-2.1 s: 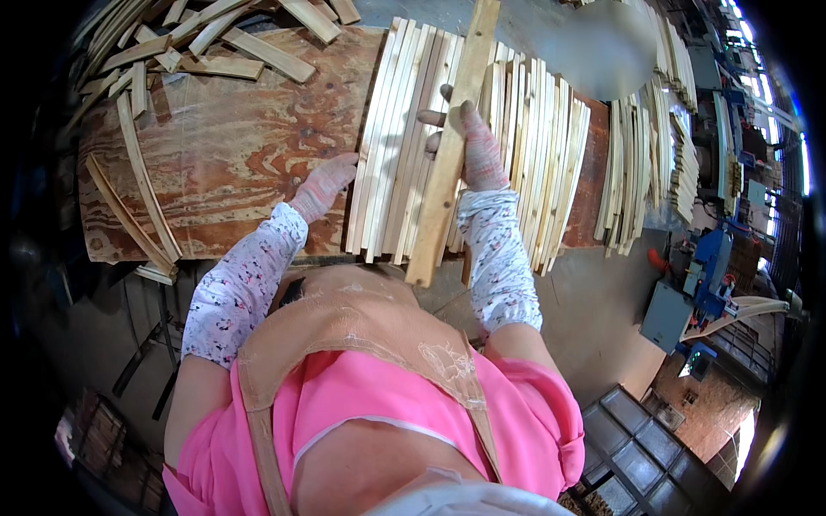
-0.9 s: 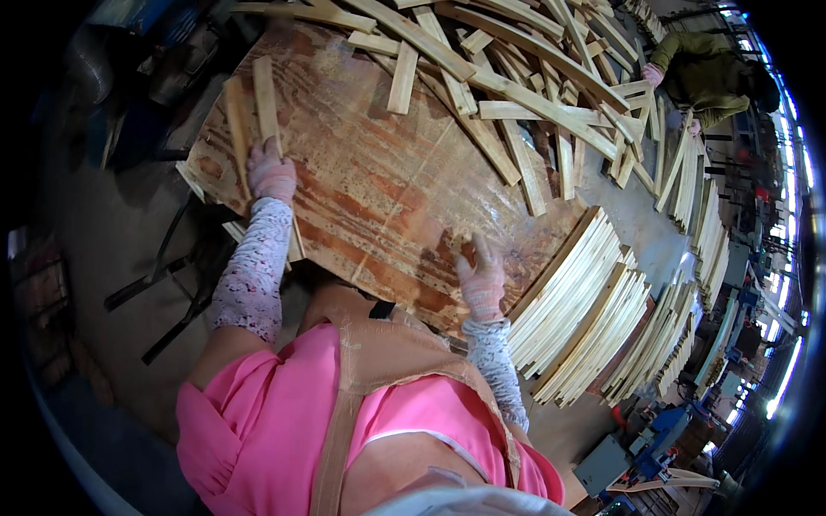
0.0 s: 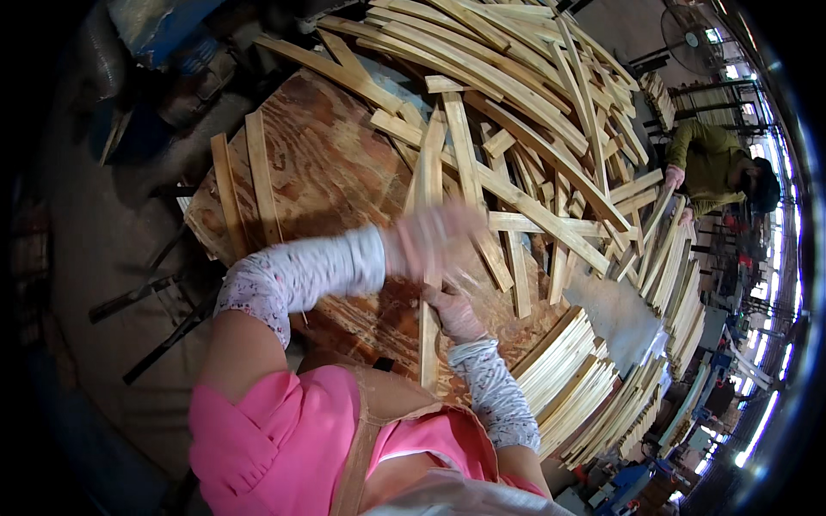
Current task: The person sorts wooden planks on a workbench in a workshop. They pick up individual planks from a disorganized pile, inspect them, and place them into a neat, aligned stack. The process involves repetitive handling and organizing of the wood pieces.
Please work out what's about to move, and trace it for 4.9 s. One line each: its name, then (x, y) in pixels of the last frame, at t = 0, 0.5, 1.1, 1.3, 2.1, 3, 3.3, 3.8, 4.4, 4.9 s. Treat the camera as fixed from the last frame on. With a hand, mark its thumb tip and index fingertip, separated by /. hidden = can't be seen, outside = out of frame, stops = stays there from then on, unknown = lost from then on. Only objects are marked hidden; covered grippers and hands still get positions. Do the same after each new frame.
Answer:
wooden plank: (430, 245) (543, 340) (537, 357) (537, 357) hidden hidden hidden hidden hidden hidden
wooden plank: (333, 71) (332, 87) (525, 286) (530, 332) (539, 352) (539, 352) hidden hidden hidden hidden
wooden plank: (462, 155) (462, 155) (462, 155) (462, 155) (475, 282) (523, 331) (522, 349) (529, 343) hidden hidden
wooden plank: hidden (528, 216) (528, 216) (528, 216) (528, 216) (528, 216) (550, 236) (518, 329) (536, 340) hidden
wooden plank: hidden (557, 171) (557, 171) (557, 171) (557, 171) (557, 171) (557, 171) (536, 201) (543, 296) (519, 336)
wooden plank: hidden hidden hidden hidden hidden hidden hidden hidden (564, 239) (546, 223)
left hand: (460, 256)/(472, 232) (343, 75)/(326, 80) (474, 355)/(489, 312) (480, 283)/(479, 252) (449, 333)/(451, 318) (504, 307)/(510, 280) (502, 259)/(507, 238) (513, 214)/(531, 197) (530, 300)/(512, 300) (546, 239)/(540, 243)
right hand: (424, 297)/(426, 278) (498, 370)/(515, 367) (522, 321)/(520, 306) (517, 347)/(516, 339) (461, 322)/(463, 310) (518, 332)/(523, 325) (491, 372)/(514, 375) (500, 349)/(504, 345) (515, 324)/(521, 312) (471, 376)/(491, 377)

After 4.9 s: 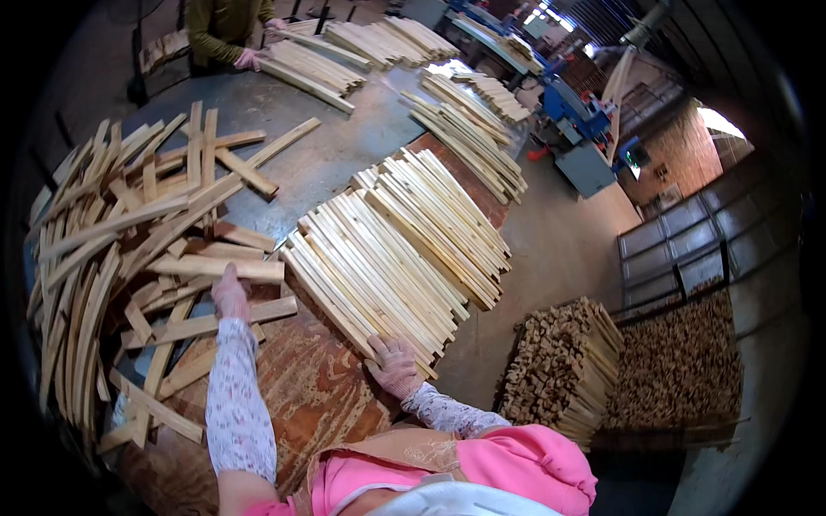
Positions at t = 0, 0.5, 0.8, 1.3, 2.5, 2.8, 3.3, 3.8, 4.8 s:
wooden plank: (217, 268) (289, 346) (299, 357) (302, 324) (335, 310) hidden hidden hidden hidden
wooden plank: hidden (262, 303) (262, 303) (259, 279) (324, 316) (322, 315) (328, 323) stops
wooden plank: (213, 322) (213, 322) (213, 322) (213, 322) (213, 322) (213, 322) (197, 331) (257, 368) (396, 252)
left hand: (238, 262)/(244, 266) (341, 387)/(342, 390) (335, 388)/(321, 386) (243, 354)/(223, 327) (395, 382)/(383, 361) (320, 362)/(312, 349) (211, 330)/(208, 313) (278, 357)/(269, 356) (302, 373)/(298, 364)
right hand: (373, 362)/(377, 341) (318, 356)/(317, 334) (319, 364)/(315, 353) (349, 374)/(353, 361) (354, 362)/(351, 346) (364, 360)/(365, 339) (364, 363)/(366, 343) (361, 364)/(362, 341) (430, 295)/(435, 277)

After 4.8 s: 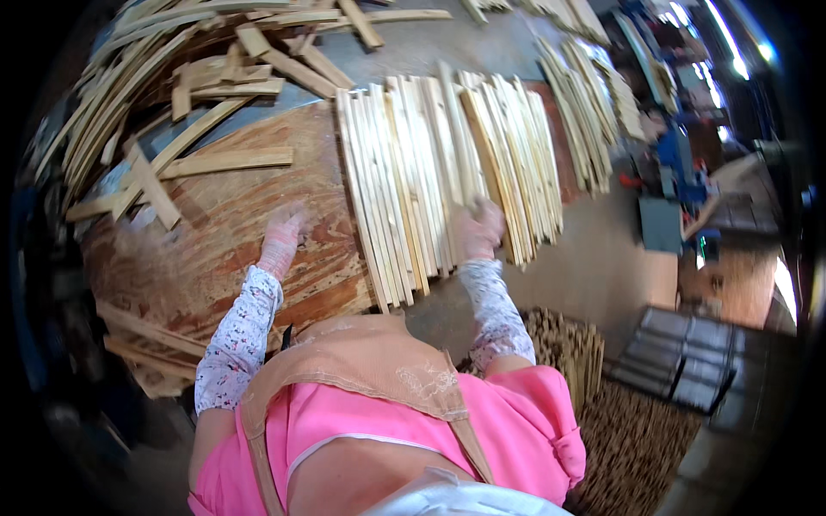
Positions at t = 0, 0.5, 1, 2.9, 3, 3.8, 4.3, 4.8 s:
wooden plank: (460, 148) (477, 156) (485, 178) (485, 178) (485, 178) (485, 178) (485, 178) hidden
wooden plank: (213, 161) (215, 172) (274, 262) (160, 273) (160, 273) (314, 228) (356, 197) (349, 195)
wooden plank: (178, 146) (178, 146) (178, 146) (195, 208) (169, 237) (329, 171) (401, 185) (414, 204)
wooden plank: (152, 184) (152, 184) (152, 184) (237, 243) (178, 258) (134, 319) stops
left hand: (305, 215)/(306, 207) (255, 168)/(257, 159) (302, 233)/(287, 195) (245, 266)/(204, 243) (222, 282)/(179, 264) (335, 245)/(320, 228) (370, 249)/(354, 222) (344, 256)/(353, 219)
right hand: (468, 210)/(482, 197) (495, 213)/(513, 198) (295, 263)/(289, 261) (259, 238)/(253, 224) (227, 264)/(226, 237) (352, 224)/(357, 206) (406, 216)/(409, 196) (405, 212)/(405, 178)

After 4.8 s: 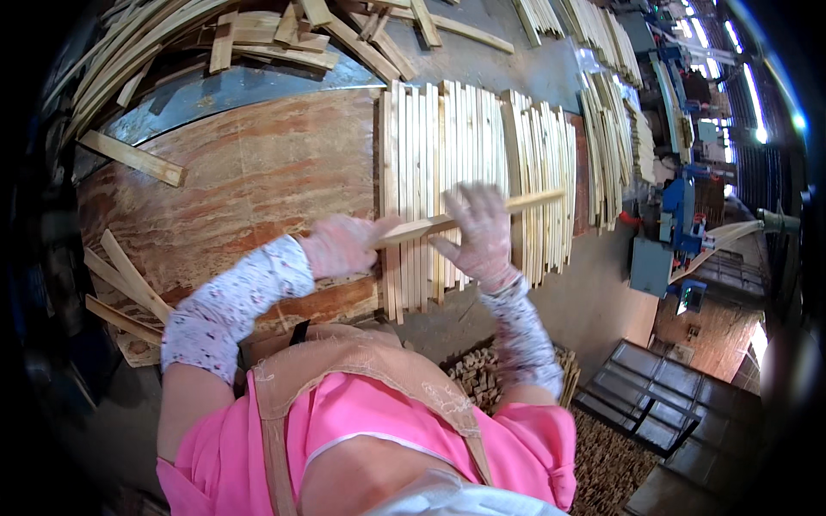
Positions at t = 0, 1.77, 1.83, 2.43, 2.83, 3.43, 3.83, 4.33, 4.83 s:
knotty wooden plank: hidden (157, 61) (156, 58) (242, 72) (275, 174) (324, 184) (209, 271) (152, 274) (152, 274)
wooden plank: hidden (172, 40) (172, 37) (237, 30) (263, 203) (251, 198) (195, 206) (323, 205) (381, 192)
wooden plank: hidden (146, 67) (145, 68) (215, 58) (258, 255) (253, 219) (192, 216) (252, 198) (305, 206)
left hand: (372, 256)/(386, 218) (162, 65)/(156, 39) (159, 69)/(153, 43) (230, 10)/(225, 7) (260, 209)/(272, 209) (257, 196)/(262, 193) (197, 202)/(200, 192) (237, 182)/(243, 173) (307, 194)/(297, 190)
right hand: (445, 223)/(454, 191) (379, 229)/(393, 200) (378, 232)/(392, 203) (258, 207)/(280, 162) (274, 252)/(282, 224) (348, 267)/(355, 249) (262, 291)/(257, 275) (321, 257)/(325, 235) (372, 254)/(389, 227)

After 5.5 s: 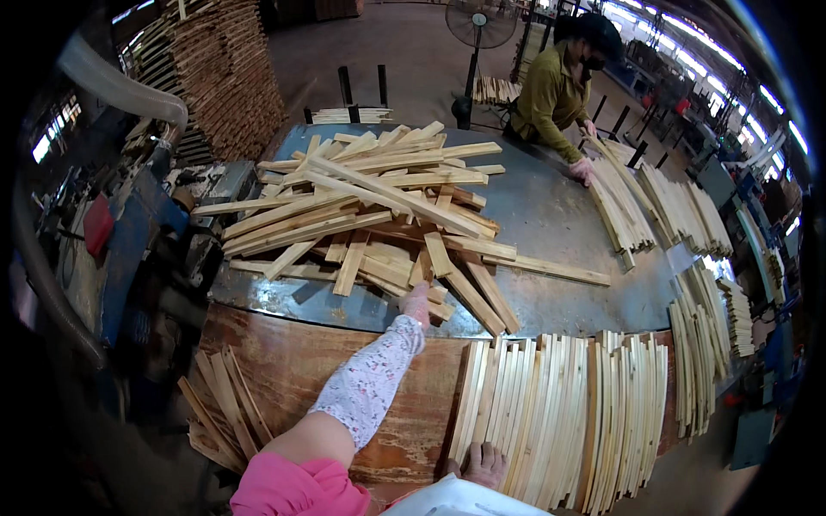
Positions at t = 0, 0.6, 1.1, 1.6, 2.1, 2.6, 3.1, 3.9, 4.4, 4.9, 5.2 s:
wooden plank: (421, 264) (312, 332) (364, 371) (429, 425) (454, 420) (456, 416) hidden hidden hidden hidden hidden
wooden plank: (416, 275) (309, 356) (361, 375) (380, 425) (422, 421) (444, 423) (444, 423) hidden hidden hidden hidden
wooden plank: (438, 254) (438, 254) (438, 254) (438, 254) (438, 254) (438, 254) (398, 253) (448, 387) stops
wooden plank: hidden hidden hidden hidden hidden (387, 208) (387, 208) (387, 208) (388, 226) (395, 369) (412, 409)
wooden plank: hidden hidden hidden hidden hidden hidden hidden (392, 200) (390, 237) (375, 382) (391, 425)
left hand: (415, 282)/(416, 285) (336, 375)/(334, 364) (380, 466)/(359, 439) (371, 471)/(377, 463) (403, 490)/(398, 464) (423, 381)/(414, 358) (406, 279)/(392, 258) (375, 271)/(378, 243) (341, 244)/(345, 219) (376, 412)/(385, 403) (388, 435)/(396, 429)
right hand: (451, 462)/(474, 446) (458, 453)/(485, 439) (404, 435)/(417, 417) (410, 453)/(424, 440) (444, 463)/(460, 455) (427, 470)/(451, 454) (426, 469)/(449, 454) (417, 447)/(442, 428) (424, 458)/(441, 436) (398, 422)/(414, 407) (395, 428)/(411, 425)

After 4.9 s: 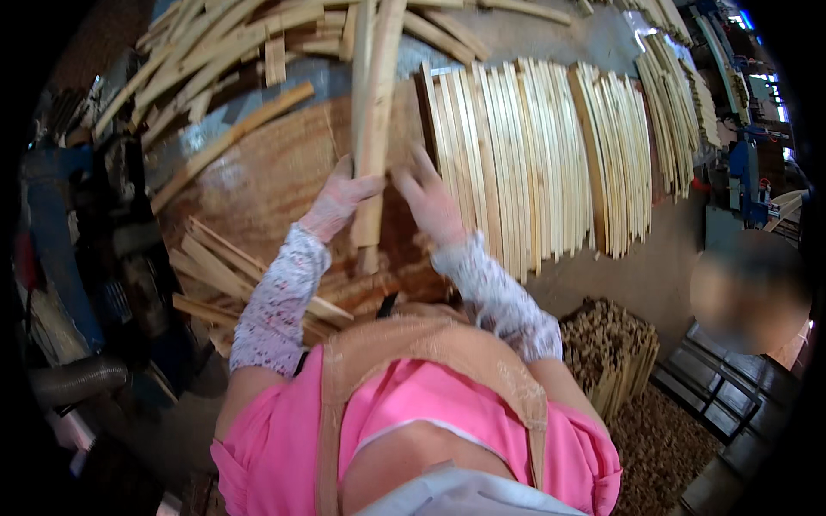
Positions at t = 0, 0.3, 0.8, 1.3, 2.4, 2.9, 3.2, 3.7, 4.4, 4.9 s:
wooden plank: (377, 116) (408, 162) (419, 191) (436, 167) hidden hidden hidden hidden hidden hidden
wooden plank: (361, 135) (395, 185) (388, 188) (401, 190) (523, 165) stops
wooden plank: (230, 139) (230, 139) (230, 139) (230, 139) (304, 162) (434, 143) (432, 140) hidden hidden hidden
wooden plank: hidden hidden hidden hidden (198, 82) (192, 99) (345, 129) (424, 142) (430, 137) hidden
wooden plank: hidden hidden hidden hidden hidden hidden (216, 53) (253, 39) (418, 134) (410, 130)
left hand: (375, 174)/(378, 163) (395, 201)/(399, 193) (395, 212)/(385, 194) (396, 204)/(414, 204) (327, 185)/(332, 170) (241, 68)/(249, 72) (382, 213)/(377, 205) (227, 68)/(217, 54) (401, 122)/(396, 117) (325, 33)/(319, 22)
right hand: (402, 176)/(410, 157) (400, 188)/(413, 181) (416, 240)/(424, 217) (402, 236)/(402, 218) (352, 208)/(364, 175) (437, 201)/(448, 175) (367, 170)/(379, 142) (430, 204)/(442, 175) (420, 206)/(439, 175) (419, 206)/(434, 177)

